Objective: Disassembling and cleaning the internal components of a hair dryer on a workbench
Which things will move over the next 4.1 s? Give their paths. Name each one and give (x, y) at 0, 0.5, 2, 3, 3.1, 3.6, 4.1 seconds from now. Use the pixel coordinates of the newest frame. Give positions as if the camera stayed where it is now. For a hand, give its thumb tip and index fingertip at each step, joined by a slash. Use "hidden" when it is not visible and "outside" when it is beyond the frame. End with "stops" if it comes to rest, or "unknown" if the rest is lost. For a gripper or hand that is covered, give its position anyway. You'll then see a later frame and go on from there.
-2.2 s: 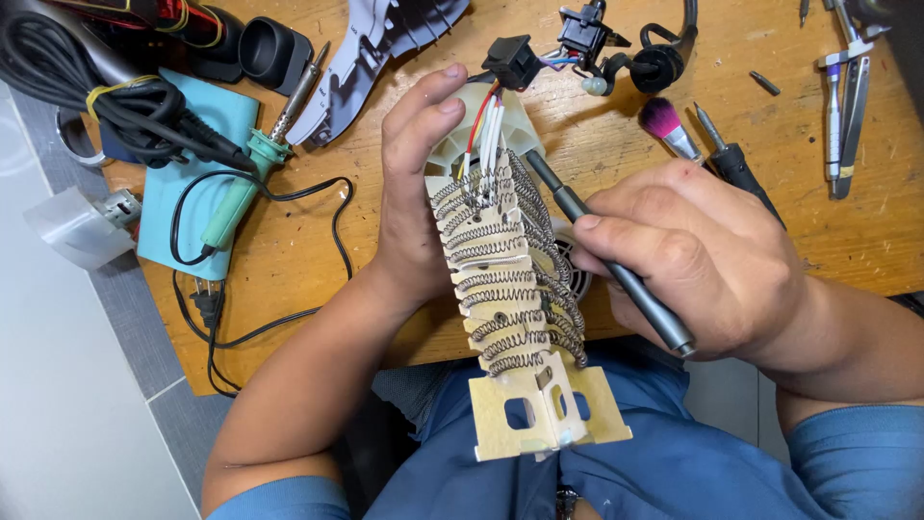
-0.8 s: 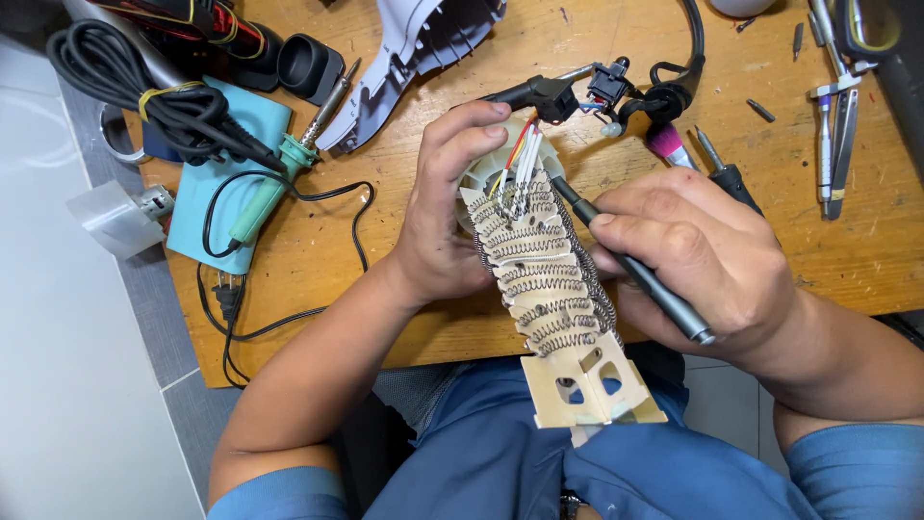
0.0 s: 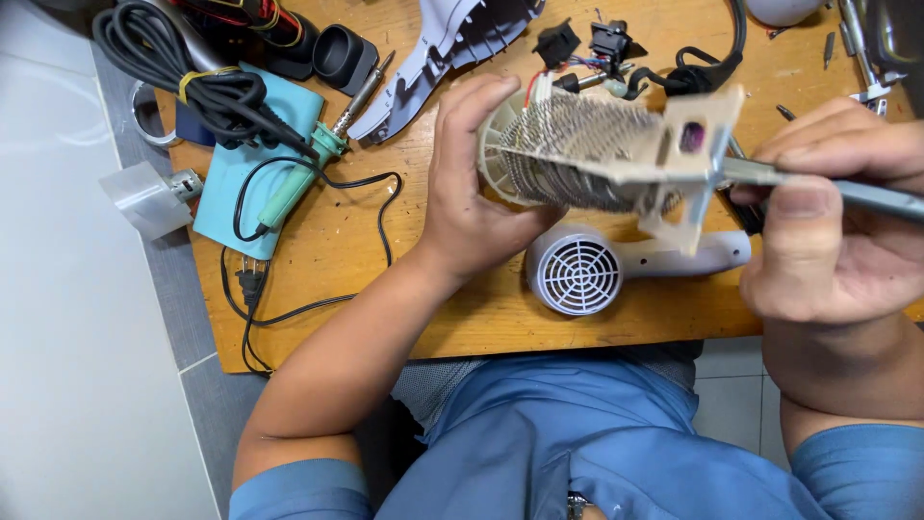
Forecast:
hair dryer heating coil and fan assembly with wired switches: (592, 156) (579, 180) (627, 175) (624, 175) (625, 176) (622, 192) (626, 194)
dark gray precision screwdriver: (830, 188) (688, 311) (632, 255) (629, 302) (626, 296) (619, 290) (616, 290)
left hand: (566, 180)/(507, 86) (559, 167)/(480, 97) (547, 167)/(497, 101) (525, 177)/(488, 88) (524, 174)/(487, 91) (534, 169)/(490, 99) (533, 168)/(492, 99)
right hand: (795, 176)/(792, 162) (634, 300)/(657, 254) (595, 260)/(589, 204) (613, 326)/(619, 278) (611, 320)/(628, 280) (593, 306)/(606, 256) (576, 294)/(600, 274)

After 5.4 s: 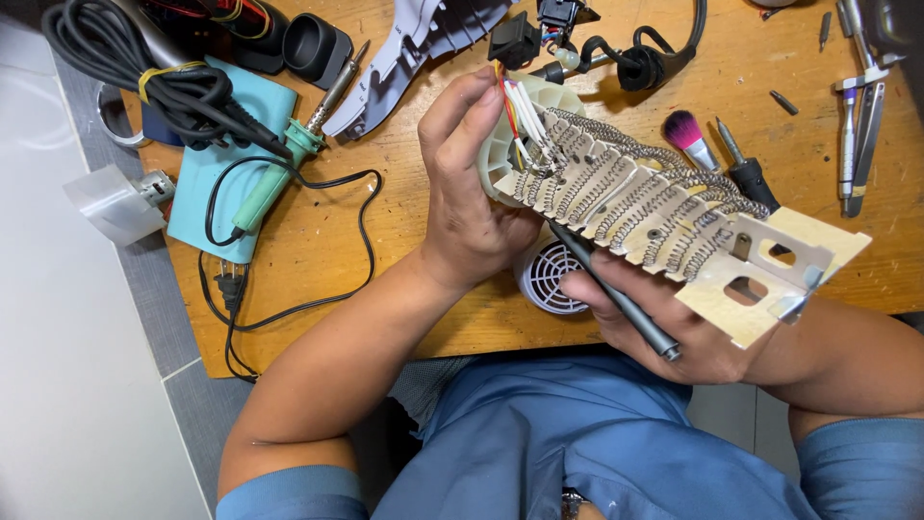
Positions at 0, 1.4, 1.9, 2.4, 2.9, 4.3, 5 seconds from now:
hair dryer heating coil and fan assembly with wired switches: (635, 202) (630, 188) (654, 202) (666, 179) (670, 175) (416, 57) (390, 29)
dark gray precision screwdriver: (611, 289) (591, 277) (602, 289) (609, 274) (614, 271) (804, 170) (707, 86)
left hand: (540, 173)/(487, 100) (550, 179)/(484, 100) (543, 198)/(490, 105) (540, 173)/(486, 97) (546, 176)/(496, 100) (522, 144)/(457, 72) (351, 88)/(487, 38)
right hand: (575, 296)/(603, 253) (554, 272)/(574, 240) (582, 295)/(592, 247) (589, 276)/(612, 242) (604, 268)/(621, 239) (785, 174)/(802, 145) (678, 184)/(717, 95)

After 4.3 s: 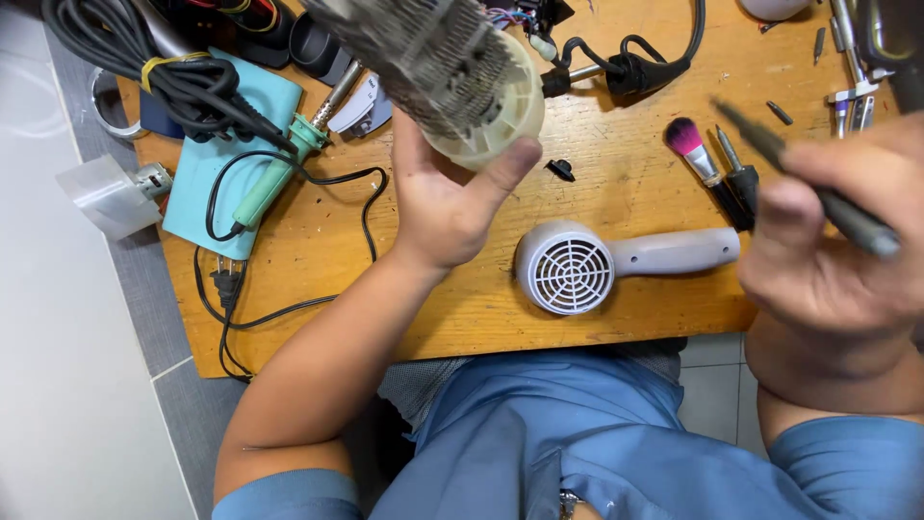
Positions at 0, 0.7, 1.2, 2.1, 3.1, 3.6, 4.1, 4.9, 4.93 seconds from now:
hair dryer heating coil and fan assembly with wired switches: (426, 58) (404, 28) (419, 43) (456, 71) (433, 25) (436, 39) (438, 47) (452, 73) (453, 66)
dark gray precision screwdriver: (806, 176) (708, 97) (802, 39) stops
left hand: (528, 147)/(465, 74) (365, 86)/(496, 42) (371, 79)/(509, 53) (385, 80)/(543, 89) (402, 111)/(515, 94) (403, 133)/(502, 89) (399, 142)/(500, 109) (441, 178)/(511, 103) (442, 177)/(510, 102)
right hand: (783, 181)/(798, 154) (675, 190)/(713, 105) (548, 351)/(549, 326) (541, 328)/(534, 297) (665, 446)/(624, 391) (602, 118)/(618, 110) (633, 119)/(645, 112) (633, 134)/(657, 58) (637, 130)/(670, 54)

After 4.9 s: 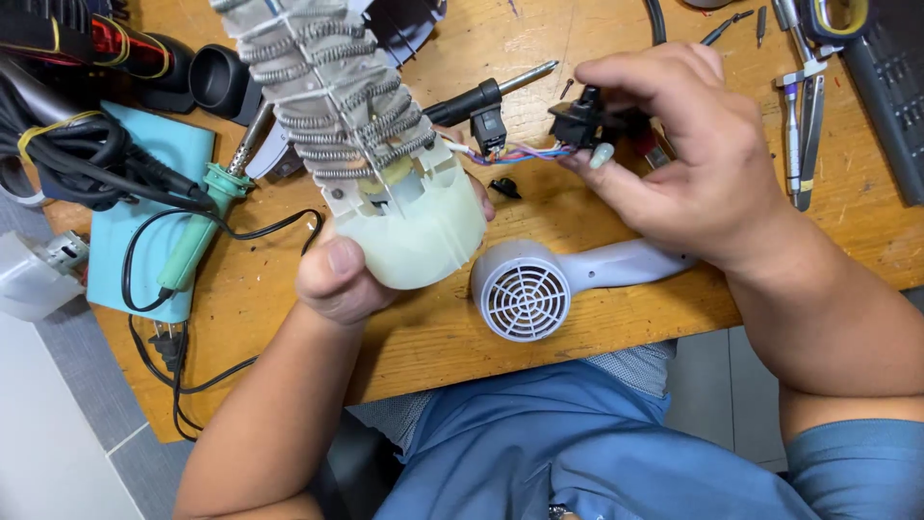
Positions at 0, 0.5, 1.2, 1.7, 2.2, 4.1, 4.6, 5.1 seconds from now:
hair dryer heating coil and fan assembly with wired switches: (346, 116) (300, 111) (327, 63) (371, 94) (379, 99) (385, 117) (357, 148) (517, 287)
dark blue cloth: hidden hidden (883, 28) (548, 152) (561, 152) (592, 133) (686, 100) (599, 171)
left hand: (346, 244)/(421, 143) (391, 231)/(396, 104) (417, 190)/(390, 103) (454, 233)/(422, 140) (463, 251)/(437, 159) (460, 256)/(449, 173) (456, 260)/(418, 123) (494, 236)/(464, 176)
right hand: (563, 153)/(584, 73) (575, 187)/(592, 49) outside (514, 159)/(544, 125) (537, 168)/(553, 142) (630, 107)/(623, 28) outside/(730, 28) (529, 196)/(544, 138)

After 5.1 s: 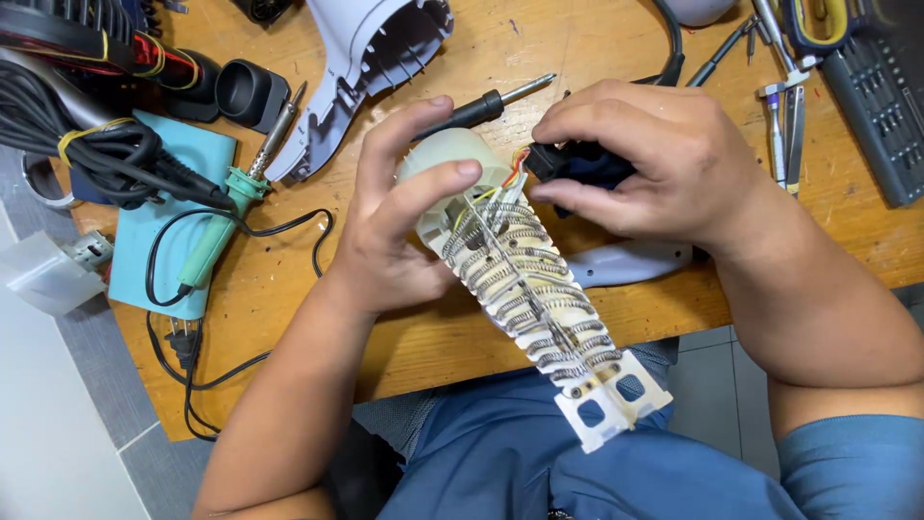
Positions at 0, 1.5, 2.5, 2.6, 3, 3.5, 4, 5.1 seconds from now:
hair dryer heating coil and fan assembly with wired switches: (520, 274) (535, 287) (474, 278) (468, 280) (453, 260) (451, 260) (433, 247) (278, 141)
dark blue cloth: (595, 166) (603, 167) (609, 224) (612, 222) (613, 215) (611, 215) (610, 214) (623, 184)
left hand: (499, 229)/(471, 169) (498, 234)/(477, 188) (499, 247)/(439, 109) (496, 241)/(436, 109) (498, 237)/(426, 103) (494, 232)/(421, 99) (476, 202)/(418, 98) (406, 164)/(373, 81)
right hand: (531, 190)/(544, 136) (536, 185)/(553, 141) (568, 203)/(541, 183) (570, 204)/(549, 183) (558, 196)/(558, 178) (559, 199)/(557, 138) (558, 190)/(560, 114) (574, 185)/(537, 107)

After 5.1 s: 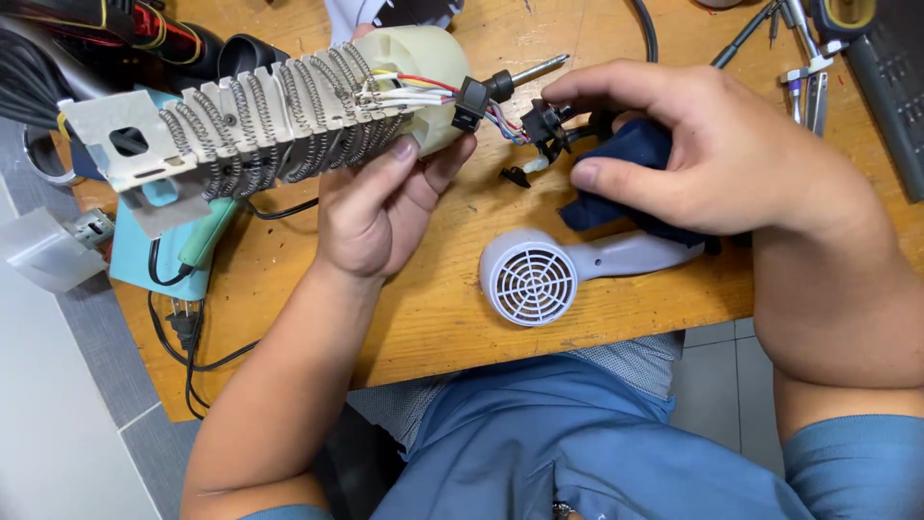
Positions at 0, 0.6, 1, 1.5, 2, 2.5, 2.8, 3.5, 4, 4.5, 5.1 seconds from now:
hair dryer heating coil and fan assembly with wired switches: (282, 123) (278, 119) (299, 117) (344, 154) (348, 166) (343, 176) (335, 177) (340, 178) (333, 181) (328, 180) (323, 167)
dark blue cloth: (635, 173) (626, 203) (617, 203) (568, 215) (568, 205) (570, 198) (572, 190) (575, 207) (577, 210) (575, 213) (559, 230)
left hand: (412, 149)/(380, 63) (411, 148)/(367, 51) (416, 152)/(457, 124) (485, 192)/(505, 143) (493, 203)/(518, 165) (494, 207)/(514, 163) (483, 191)/(500, 146) (494, 205)/(501, 150) (492, 209)/(501, 150) (489, 211)/(495, 151) (473, 194)/(492, 146)
right hand: (584, 173)/(548, 92) (579, 138)/(542, 107) (573, 156)/(553, 119) (536, 195)/(528, 147) (525, 215)/(546, 171) (523, 212)/(516, 159) (524, 208)/(520, 126) (512, 224)/(522, 151) (515, 225)/(520, 153) (531, 207)/(522, 156) (544, 184)/(524, 139)

